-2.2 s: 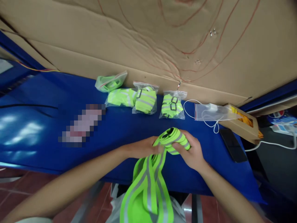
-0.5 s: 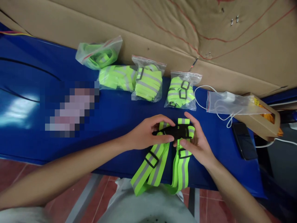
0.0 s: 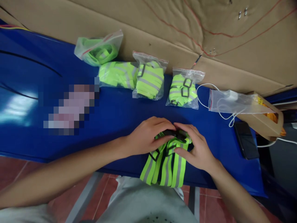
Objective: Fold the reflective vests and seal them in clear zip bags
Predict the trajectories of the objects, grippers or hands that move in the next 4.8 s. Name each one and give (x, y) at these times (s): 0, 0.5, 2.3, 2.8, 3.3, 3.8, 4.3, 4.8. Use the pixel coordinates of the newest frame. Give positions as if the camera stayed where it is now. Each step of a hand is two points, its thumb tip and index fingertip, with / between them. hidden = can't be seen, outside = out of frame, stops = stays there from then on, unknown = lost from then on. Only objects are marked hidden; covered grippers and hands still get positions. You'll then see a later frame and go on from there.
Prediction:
neon green reflective strap vest: (167, 156) (168, 157) (153, 179) (149, 96) (164, 141) (172, 136) (187, 145) (223, 216)
left hand: (172, 138)/(177, 132) (174, 146)/(178, 133) unknown
right hand: (174, 145)/(175, 125) (187, 137)/(174, 127) outside outside (242, 134)/(241, 119) (196, 140)/(186, 122) (197, 146)/(205, 119) outside/(210, 153)

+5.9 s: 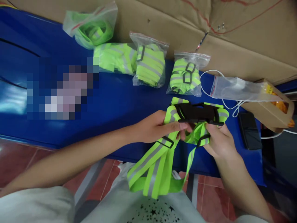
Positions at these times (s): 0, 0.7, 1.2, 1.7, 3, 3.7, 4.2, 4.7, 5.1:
neon green reflective strap vest: (173, 138) (169, 138) (175, 140) (172, 140) (181, 142) (177, 133) (174, 137) (181, 137) (174, 136)
left hand: (188, 127)/(190, 135) (187, 127)/(187, 115) (195, 156)/(198, 136) (185, 126)/(188, 134) (177, 147)/(200, 119) (180, 140)/(182, 108) (179, 141)/(189, 112) (182, 151)/(194, 112) (182, 124)/(187, 107)
right hand: (204, 121)/(193, 121) (188, 135)/(183, 110) (192, 137)/(196, 124) (191, 130)/(187, 120) (195, 129)/(200, 115) (195, 126)/(185, 114) (186, 134)/(179, 121) (191, 137)/(195, 121) (192, 132)/(188, 121)

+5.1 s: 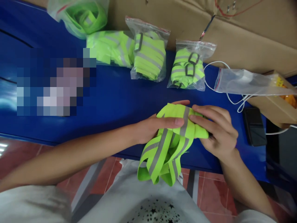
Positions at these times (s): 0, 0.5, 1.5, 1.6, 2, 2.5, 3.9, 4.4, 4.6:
neon green reflective strap vest: (175, 133) (175, 131) (182, 124) (180, 130) (187, 135) (187, 129) (189, 130) (184, 123) (184, 124)
left hand: (185, 121)/(190, 103) (188, 128)/(186, 97) (191, 133)/(191, 124) (190, 135)/(191, 124) (190, 151)/(196, 112) (181, 111)/(187, 102) (190, 145)/(197, 110) (188, 139)/(185, 97) (188, 138)/(181, 94)
right hand: (196, 129)/(192, 117) (186, 129)/(185, 106) (191, 124)/(200, 107) (186, 132)/(198, 114) (194, 136)/(204, 124) (195, 131)/(193, 136) (196, 129)/(196, 128) (190, 135)/(192, 105) (180, 137)/(185, 111)

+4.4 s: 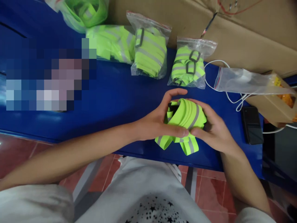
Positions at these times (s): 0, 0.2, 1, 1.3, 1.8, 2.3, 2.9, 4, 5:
neon green reflective strap vest: (185, 120) (184, 121) (187, 124) (187, 125) (189, 115) (183, 110) (182, 111) (186, 112) (183, 107)
clear zip bag: (248, 82) (248, 82) (248, 82) (248, 82) (248, 82) (248, 82) (231, 85) (215, 103) (206, 93)
left hand: (189, 135)/(186, 93) (189, 134)/(182, 91) (191, 147)/(201, 118) (189, 148)/(200, 113) (187, 126)/(197, 117) (190, 110)/(194, 109) (191, 113)/(192, 108) (191, 124)/(195, 110) (196, 118)/(193, 104)
right hand: (191, 131)/(193, 102) (180, 134)/(186, 108) (185, 141)/(187, 108) (187, 141)/(191, 107) (185, 127)/(202, 104) (241, 99)/(268, 73) (219, 96)/(224, 93) (200, 116)/(201, 119) (202, 112)/(202, 113)

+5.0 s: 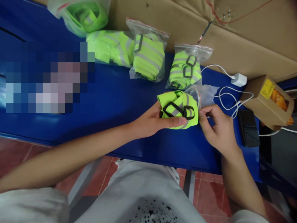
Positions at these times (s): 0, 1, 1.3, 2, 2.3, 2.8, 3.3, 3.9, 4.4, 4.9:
neon green reflective strap vest: (179, 110) (181, 110) (189, 116) (187, 114) (193, 128) (198, 123) (200, 122) (202, 123) (188, 123) (186, 124)
clear zip bag: (202, 97) (199, 119) (201, 92) (173, 99) (168, 102) (173, 119) (179, 128) (179, 141) (161, 144) (158, 150)
left hand: (192, 121)/(189, 107) (187, 126)/(186, 92) (184, 118)/(191, 109) (185, 127)/(218, 115) (176, 138)/(211, 121) (186, 139)/(204, 92) (192, 145)/(196, 111) (197, 120)/(200, 129) (194, 139)/(186, 112) (195, 139)/(194, 114)
right hand: (199, 115)/(199, 116) (199, 115)/(199, 103) (199, 145)/(206, 96) (192, 116)/(188, 99) (195, 133)/(189, 111) (191, 132)/(194, 108) (200, 131)/(201, 104) (205, 131)/(204, 104) (188, 132)/(190, 108) (188, 134)/(188, 105)

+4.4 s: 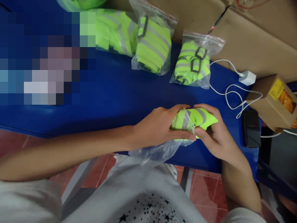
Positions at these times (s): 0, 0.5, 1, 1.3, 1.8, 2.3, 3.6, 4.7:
neon green reflective strap vest: (193, 121) (190, 122) (188, 127) (184, 132) (180, 149) (181, 149) (179, 141) (177, 133)
clear zip bag: (165, 144) (160, 151) (160, 156) (153, 163) (151, 166) (151, 156) (148, 155) (160, 145)
left hand: (199, 139)/(191, 109) (200, 139)/(200, 111) (204, 145)/(196, 126) (199, 151)/(194, 124) (198, 163)/(199, 149) (206, 143)/(190, 147) (201, 158)/(187, 136) (196, 122)/(190, 111)
right hand: (192, 131)/(196, 106) (192, 132)/(195, 102) (189, 135)/(188, 125) (186, 137)/(183, 116) (186, 147)/(177, 136) (193, 136)/(190, 128) (185, 129)/(184, 125) (197, 133)/(192, 120)

